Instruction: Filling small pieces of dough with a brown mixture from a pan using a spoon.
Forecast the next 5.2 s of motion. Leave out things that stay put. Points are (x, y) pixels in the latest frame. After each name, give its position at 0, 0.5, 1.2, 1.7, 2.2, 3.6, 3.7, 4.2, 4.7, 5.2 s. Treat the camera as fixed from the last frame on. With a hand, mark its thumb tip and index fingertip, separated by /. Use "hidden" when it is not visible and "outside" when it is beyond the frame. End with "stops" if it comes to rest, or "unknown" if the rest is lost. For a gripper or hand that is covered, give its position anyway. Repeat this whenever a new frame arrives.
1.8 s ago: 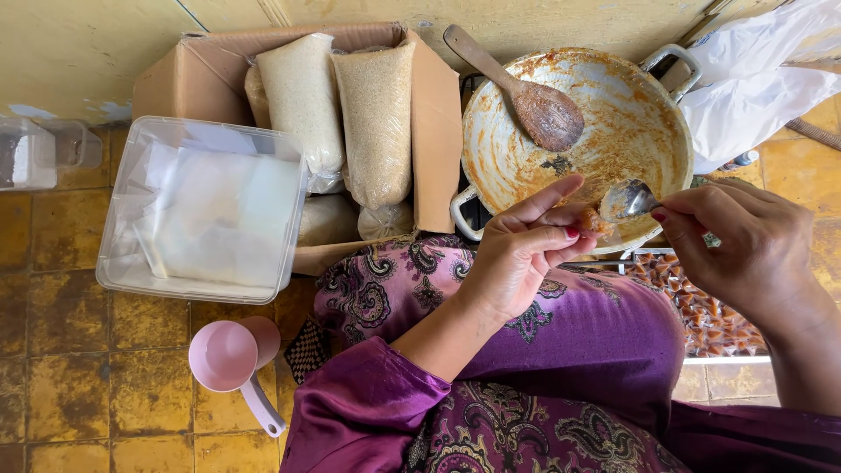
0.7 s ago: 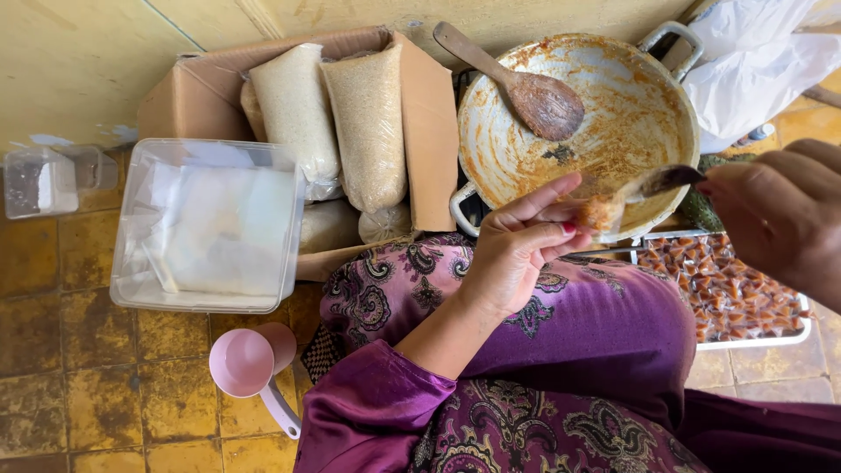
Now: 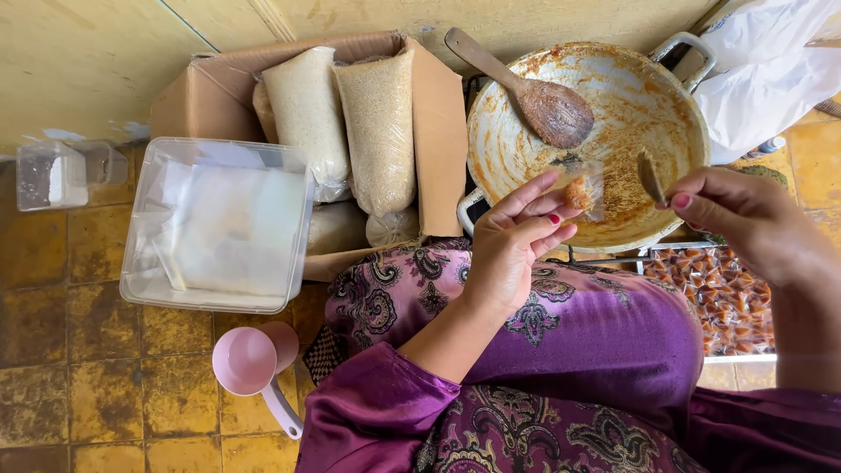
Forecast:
metal spoon: (653, 185) (612, 214) hidden hidden hidden (652, 216) (652, 216) hidden hidden hidden
brown sweet in clear plastic wrapper: (578, 194) (574, 189) (589, 206) (594, 212) (579, 213) (596, 232) (593, 231) (568, 210) (563, 226) (564, 212)
left hand: (559, 220)/(555, 173) (546, 195)/(554, 172) (563, 214)/(568, 201) (563, 224)/(578, 189) (579, 244)/(586, 207) (575, 247)/(589, 214) (574, 248)/(584, 212) (560, 230)/(560, 196) (554, 219)/(562, 203) (546, 212)/(549, 196)
right hand: (678, 204)/(672, 215) (628, 209)/(616, 202) (613, 225)/(603, 212) (626, 223)/(607, 201) (616, 243)/(624, 214) (611, 244)/(562, 197) (602, 239)/(555, 197) (581, 211)/(563, 176) (581, 217)/(575, 213) (581, 218)/(582, 190)

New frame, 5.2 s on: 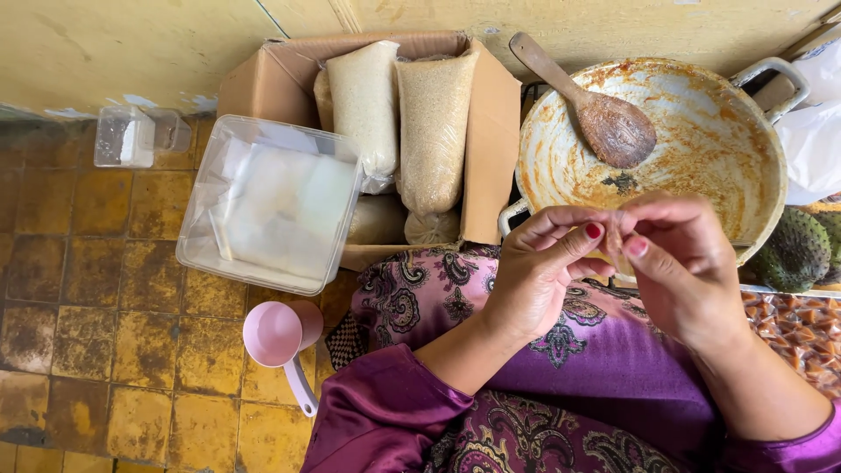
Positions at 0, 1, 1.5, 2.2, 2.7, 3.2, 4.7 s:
brown sweet in clear plastic wrapper: (612, 239) (613, 256) (617, 268) (627, 251) (620, 258) (617, 251) (825, 323)
left hand: (593, 236)/(598, 220) (604, 258)/(603, 229) (606, 276)/(607, 258) (613, 273)/(614, 241) (610, 284)/(608, 265) (598, 260)/(594, 235) (579, 253)/(593, 239)
right hand: (630, 248)/(636, 219) (624, 256)/(631, 244) (627, 273)/(639, 263) (639, 265)/(647, 250) (626, 274)/(636, 260) (641, 266)/(635, 248) outside

